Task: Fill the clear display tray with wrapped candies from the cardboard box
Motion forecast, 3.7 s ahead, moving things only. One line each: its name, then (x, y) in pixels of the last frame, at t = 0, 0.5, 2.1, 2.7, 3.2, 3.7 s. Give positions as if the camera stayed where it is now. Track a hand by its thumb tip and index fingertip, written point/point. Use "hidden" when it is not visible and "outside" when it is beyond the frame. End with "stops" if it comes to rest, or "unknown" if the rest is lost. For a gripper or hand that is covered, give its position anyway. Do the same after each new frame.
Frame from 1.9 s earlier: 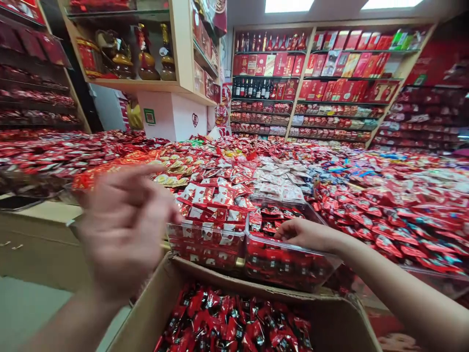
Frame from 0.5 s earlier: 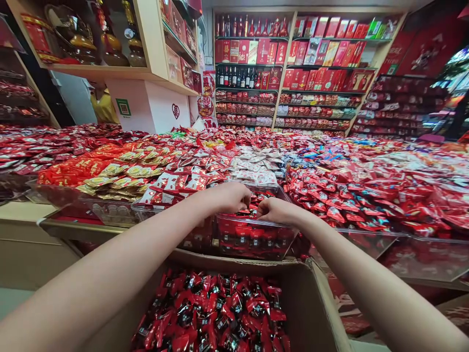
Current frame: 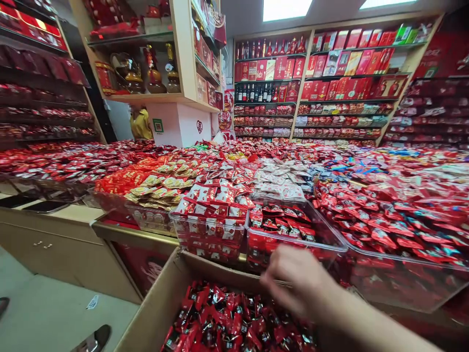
red and black wrapped candy: hidden hidden (257, 320) (299, 208) (289, 225) (286, 227)
right hand: (266, 277)/(267, 284) (254, 350)/(249, 337) (264, 332)/(253, 319) (295, 216)/(302, 213) (292, 232)/(293, 228) (293, 229)/(294, 230)

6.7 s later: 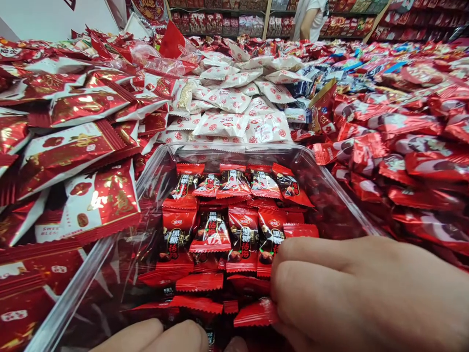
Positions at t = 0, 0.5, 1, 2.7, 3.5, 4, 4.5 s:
red and black wrapped candy: (256, 314) (256, 326) hidden hidden hidden hidden hidden
right hand: (283, 305)/(312, 343) (275, 323)/outside (270, 347)/outside outside/(256, 346) outside unknown

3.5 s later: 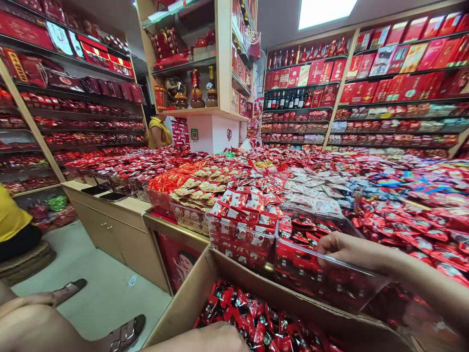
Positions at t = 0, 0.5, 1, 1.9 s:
left hand: outside outside/(251, 321) (252, 324)/(262, 325) (279, 304)/(277, 310)
right hand: (321, 264)/(326, 271) (322, 247)/(323, 252) outside (284, 319)/(285, 321)

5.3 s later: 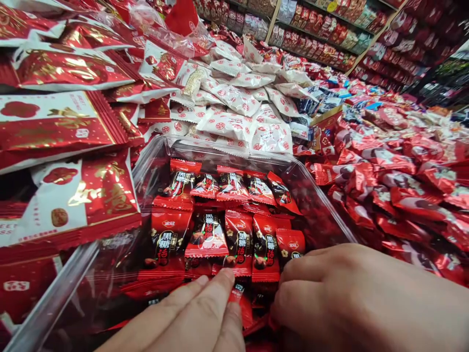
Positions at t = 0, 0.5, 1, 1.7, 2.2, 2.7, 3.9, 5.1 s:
right hand: (287, 316)/outside (305, 319)/(303, 351) outside outside outside outside outside unknown

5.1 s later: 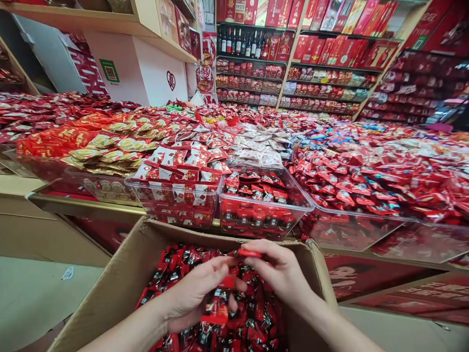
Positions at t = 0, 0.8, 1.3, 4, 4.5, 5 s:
red and black wrapped candy: (219, 301) (225, 274) hidden hidden hidden hidden
red and black wrapped candy: (248, 254) (248, 261) (332, 213) hidden hidden hidden
left hand: (231, 264)/(237, 266) (244, 280)/(243, 245) (257, 203)/(270, 195) unknown
right hand: (249, 262)/(243, 253) (249, 259)/(248, 257) (343, 217)/(340, 207) (270, 184)/(274, 195) (285, 196)/(288, 204) (283, 177)/(281, 183)

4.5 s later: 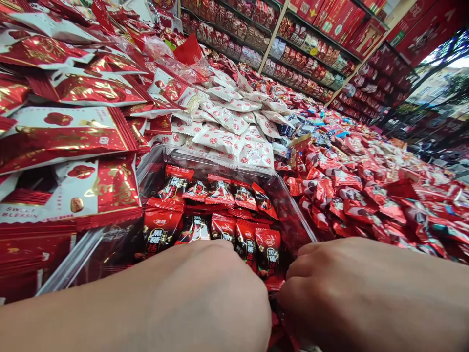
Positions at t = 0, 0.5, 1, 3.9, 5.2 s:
right hand: (300, 306)/(311, 347) (311, 268)/(311, 302) unknown

